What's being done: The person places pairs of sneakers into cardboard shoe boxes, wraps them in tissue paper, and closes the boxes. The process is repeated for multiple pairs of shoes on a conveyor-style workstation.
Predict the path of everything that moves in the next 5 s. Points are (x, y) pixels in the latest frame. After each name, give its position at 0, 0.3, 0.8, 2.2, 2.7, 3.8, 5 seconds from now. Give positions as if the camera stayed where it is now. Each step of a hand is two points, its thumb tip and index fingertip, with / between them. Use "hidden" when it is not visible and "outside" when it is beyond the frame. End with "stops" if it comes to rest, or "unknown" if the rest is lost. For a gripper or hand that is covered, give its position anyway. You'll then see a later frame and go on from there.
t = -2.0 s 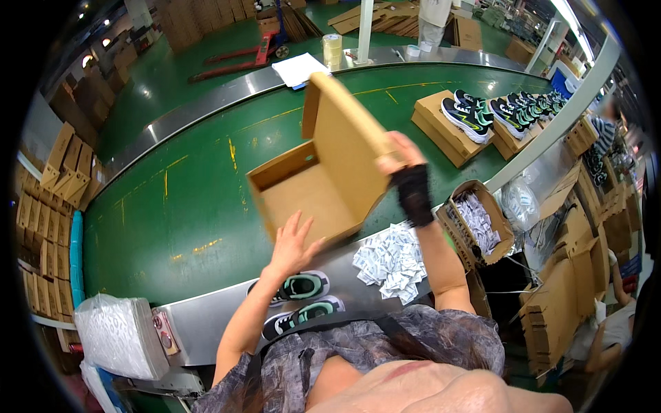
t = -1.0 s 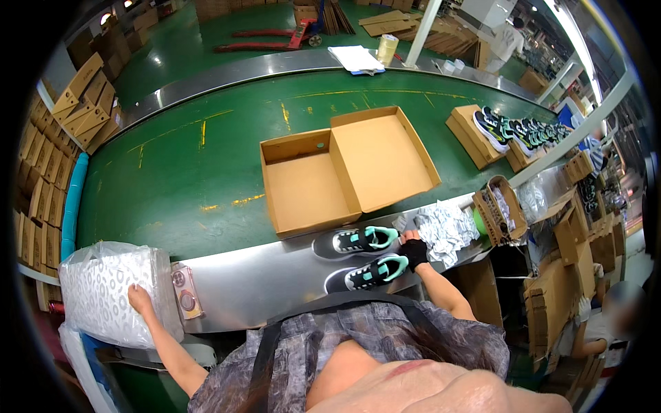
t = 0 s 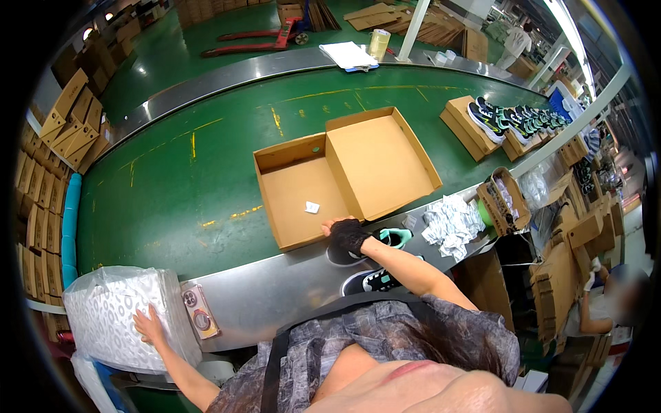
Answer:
cardboard shoe box: (341, 178) (334, 176) (344, 170) (344, 170) (344, 170) (344, 170) (301, 182)
black and mint sneaker: (378, 280) (378, 280) (378, 280) (376, 280) (300, 183) hidden hidden
black and mint sneaker: (376, 241) (376, 241) (376, 241) (376, 241) (376, 241) (331, 264) hidden
patterned white tissue sheet: hidden (114, 319) (183, 241) (342, 177) (341, 163) (317, 182) hidden
left hand: (145, 309)/(138, 312) (133, 316)/(132, 316) (207, 211)/(213, 215) (271, 209)/(273, 210) (267, 188)/(269, 187) (336, 274)/(326, 243) (258, 206)/(263, 212)
right hand: (328, 229)/(330, 231) (318, 233)/(322, 234) (280, 249)/(278, 202) (394, 290)/(386, 263) (303, 186)/(315, 182) (349, 267)/(335, 243) (333, 216)/(325, 199)

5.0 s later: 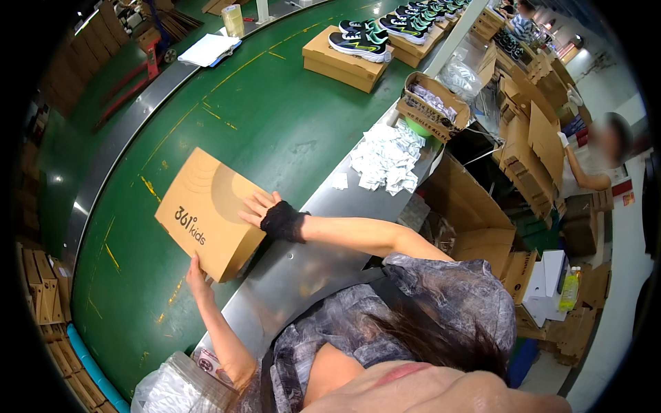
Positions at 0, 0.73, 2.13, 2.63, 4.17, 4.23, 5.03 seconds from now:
cardboard shoe box: (215, 212) (293, 208) hidden hidden hidden hidden hidden
black and mint sneaker: (359, 44) (359, 44) (359, 44) (359, 44) (272, 165) (272, 162) (302, 291)
black and mint sneaker: (362, 29) (362, 29) (362, 29) (362, 29) (303, 122) (302, 119) (283, 268)
small white desiccant packet: (338, 181) hidden (326, 214) (284, 243) (283, 235) (282, 232) (250, 240)
small white desiccant packet: hidden hidden (339, 214) (364, 208) stops
left hand: (196, 255)/(205, 255) (251, 223)/(259, 217) (324, 216)/(332, 223) (288, 245)/(285, 246) (291, 238)/(287, 237) (290, 238)/(287, 237) (257, 244)/(259, 250)
right hand: (263, 223)/(245, 212) (354, 239)/(342, 227) (335, 220)/(328, 208) (354, 141)/(356, 130) (284, 175)/(286, 152) (281, 177)/(283, 155) (323, 278)/(320, 275)

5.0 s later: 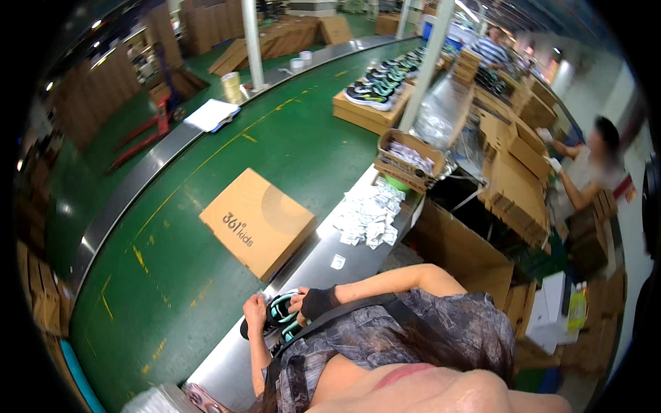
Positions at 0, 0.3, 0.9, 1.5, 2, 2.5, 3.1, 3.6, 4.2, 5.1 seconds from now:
patterned white tissue sheet: hidden hidden hidden hidden hidden hidden (144, 386) (201, 257) (260, 213) (260, 222)
left hand: (250, 292)/(252, 298) (235, 289)/(240, 289) (236, 284)/(232, 292) (210, 300)/(202, 295) (155, 399)/(155, 404) (154, 403)/(152, 410) (125, 382)/(121, 383) (218, 213)/(214, 207) (173, 307)/(170, 313) (211, 302)/(214, 300)
right hand: (308, 324)/(305, 321) (279, 259)/(265, 245) (309, 223)/(311, 213) (326, 269)/(325, 262) (328, 264)/(326, 258) (328, 265)/(328, 260) (326, 262)/(324, 250) (241, 226)/(251, 201) (343, 147)/(365, 129) (308, 326)/(308, 323)

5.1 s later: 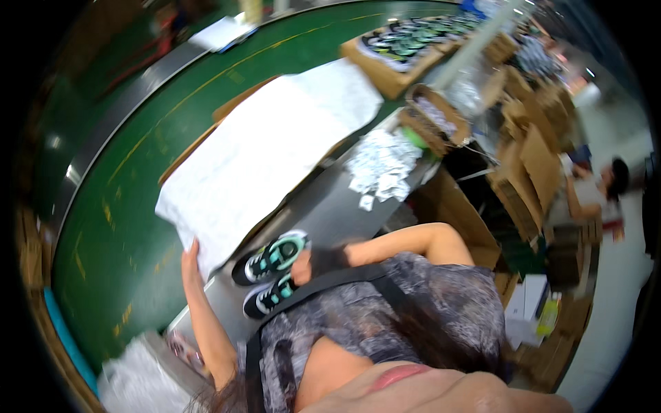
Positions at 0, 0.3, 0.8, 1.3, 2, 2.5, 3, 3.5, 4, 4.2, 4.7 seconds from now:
cardboard shoe box: (253, 165) (253, 165) (253, 165) (253, 165) (253, 165) (235, 177) (209, 193) (162, 257) outside hidden hidden
black and mint sneaker: (277, 293) (274, 284) (219, 185) hidden hidden hidden hidden hidden hidden hidden hidden
black and mint sneaker: (271, 258) (271, 258) (271, 258) (271, 258) (236, 254) (224, 190) hidden hidden hidden hidden hidden
patterned white tissue sheet: (263, 155) (259, 160) (208, 192) (232, 173) (209, 178) (209, 178) hidden hidden hidden hidden hidden
small white desiccant packet: (348, 158) (348, 158) (348, 158) (348, 158) (348, 158) (348, 158) (348, 158) (296, 185) (292, 182) (280, 190) (294, 239)
left hand: (197, 241)/(200, 239) (197, 240)/(198, 238) (152, 248)/(155, 243) (238, 225)/(220, 209) (238, 274)/(219, 253) (221, 197)/(232, 205) (189, 227)/(195, 227) (152, 317)/(155, 299) outside (192, 360)/(191, 352) (286, 241)/(290, 250)
right hand: (301, 276)/(301, 273) (294, 282)/(297, 281) (236, 192)/(235, 186) (275, 207)/(272, 188) (254, 254)/(234, 233) (285, 205)/(287, 203) (266, 206)/(242, 202) (289, 181)/(289, 160) (289, 183)/(292, 179) (281, 182)/(281, 182) (319, 228)/(317, 225)

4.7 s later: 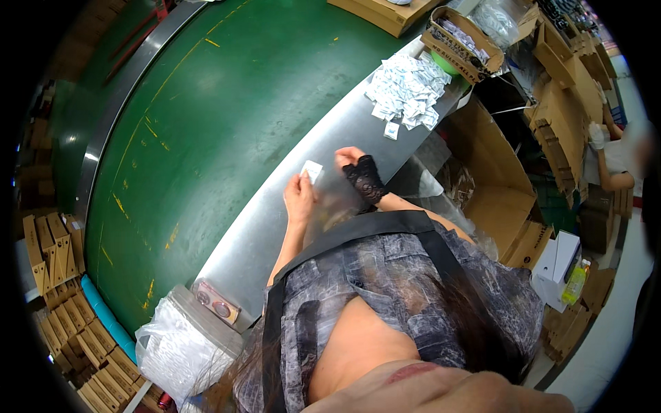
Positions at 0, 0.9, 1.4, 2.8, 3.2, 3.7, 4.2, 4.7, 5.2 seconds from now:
small white desiccant packet: (311, 171) (277, 199) (281, 193) (268, 125) (256, 176) stops
cardboard shoe box: (384, 10) (365, 7) (304, 54) (252, 76) (267, 99) stops
black and mint sneaker: outside outside (290, 41) (318, 212) stops
black and mint sneaker: outside outside (318, 16) (302, 180) stops
left hand: (305, 175)/(310, 184) (278, 199)/(273, 198) (279, 197)/(277, 198) (259, 134)/(256, 132) (234, 168)/(231, 166) (178, 324)/(178, 328) (188, 329)/(187, 339) (186, 336)/(190, 340) (144, 366)/(143, 367)
right hand: (340, 158)/(339, 155) (371, 29)/(373, 39) (318, 55)/(314, 33) (315, 108)/(309, 68) (349, 121)/(351, 115) (347, 148)/(345, 135) (352, 142)/(349, 131) (352, 142)/(349, 131) (347, 119)/(342, 106)

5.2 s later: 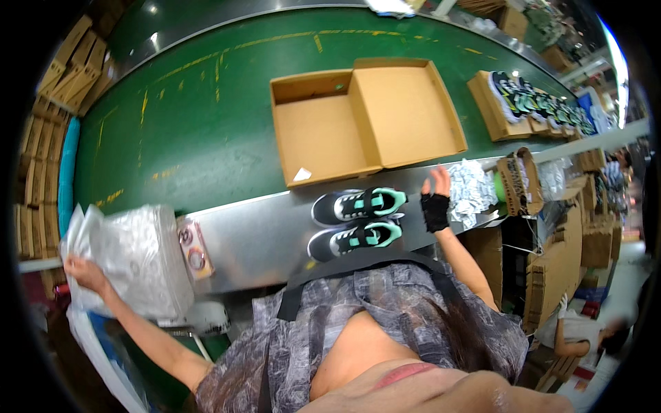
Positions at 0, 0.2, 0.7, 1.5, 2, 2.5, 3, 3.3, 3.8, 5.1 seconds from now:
cardboard shoe box: (364, 122) (364, 122) (364, 122) (364, 122) (364, 122) (364, 122) (364, 122) (364, 122) (336, 112) (117, 325)
black and mint sneaker: (354, 240) (354, 240) (354, 240) (342, 236) (308, 125) hidden hidden hidden hidden hidden
black and mint sneaker: (358, 204) (358, 204) (358, 204) (358, 204) (358, 204) (358, 204) (324, 196) (275, 112) (334, 115) hidden
patterned white tissue sheet: (108, 258) (167, 179) (328, 114) (370, 114) (366, 102) (349, 114) (335, 110) (335, 110) (335, 110) hidden
left hand: (77, 252)/(75, 252) (169, 148)/(171, 143) (306, 138)/(292, 122) (275, 154)/(272, 154) (278, 121)/(280, 115) (327, 160)/(308, 129) (323, 210)/(316, 173) (274, 118)/(279, 122) (268, 127)/(279, 130) (140, 291)/(141, 289)
right hand: (425, 184)/(429, 172) (349, 197)/(352, 156) (465, 113)/(474, 111) (375, 239)/(376, 234) (314, 151)/(320, 147) (391, 161)/(397, 150) (354, 211)/(355, 201) (353, 187)/(353, 175) (372, 152)/(377, 136) (428, 220)/(432, 212)

